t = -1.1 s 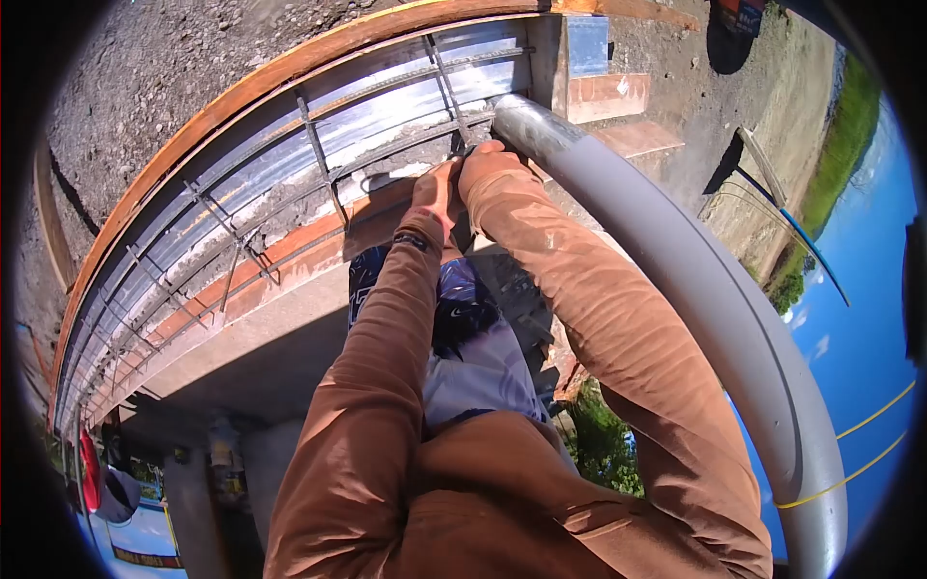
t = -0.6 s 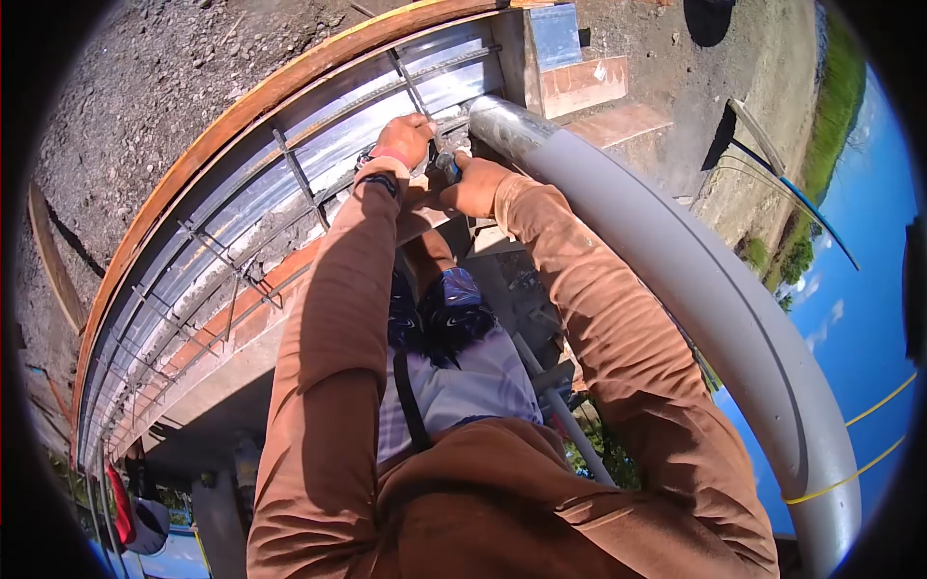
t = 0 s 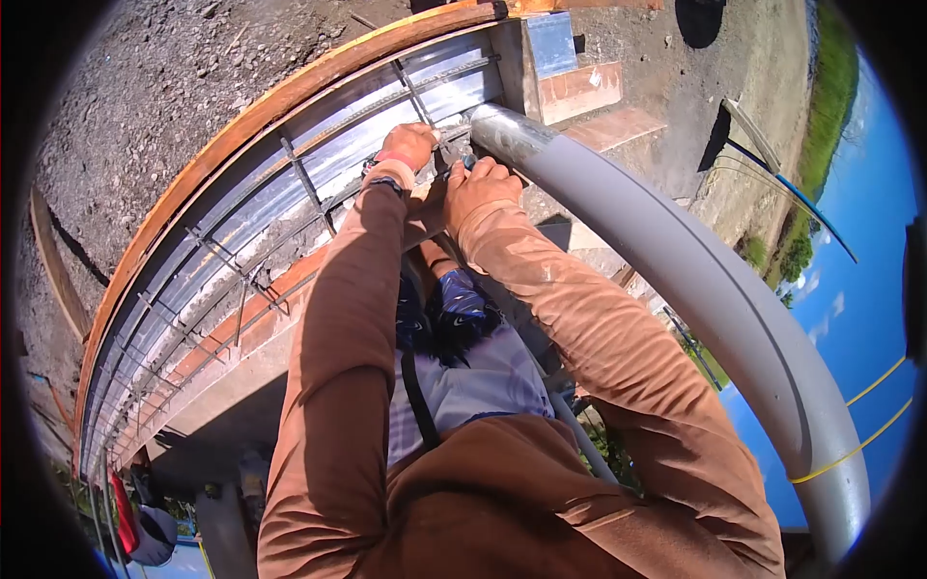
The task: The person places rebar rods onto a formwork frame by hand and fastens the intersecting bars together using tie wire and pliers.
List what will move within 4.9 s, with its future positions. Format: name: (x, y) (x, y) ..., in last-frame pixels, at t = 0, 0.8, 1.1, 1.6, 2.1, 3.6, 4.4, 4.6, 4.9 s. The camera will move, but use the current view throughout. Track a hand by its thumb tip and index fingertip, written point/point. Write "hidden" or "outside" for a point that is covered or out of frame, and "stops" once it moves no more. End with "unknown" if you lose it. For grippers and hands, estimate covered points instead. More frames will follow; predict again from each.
blue-handled pliers: (456, 159) (460, 170) (464, 173) (470, 225) (467, 187) (458, 187) (459, 180) (456, 176) (452, 175)
left hand: (441, 138)/(429, 131) (436, 135)/(428, 131) (438, 135)/(431, 132) (436, 138)/(430, 135) (435, 137)/(429, 135) (437, 139)/(430, 139) (433, 135)/(428, 138) (424, 128)/(430, 137) (434, 146)/(431, 138)
right hand: (464, 197)/(473, 169) (470, 218)/(475, 204) (478, 217)/(490, 203) (491, 236)/(482, 250) (494, 204)/(485, 209) (480, 207)/(450, 190) (469, 191)/(448, 186) (457, 197)/(458, 183) (457, 207)/(471, 184)

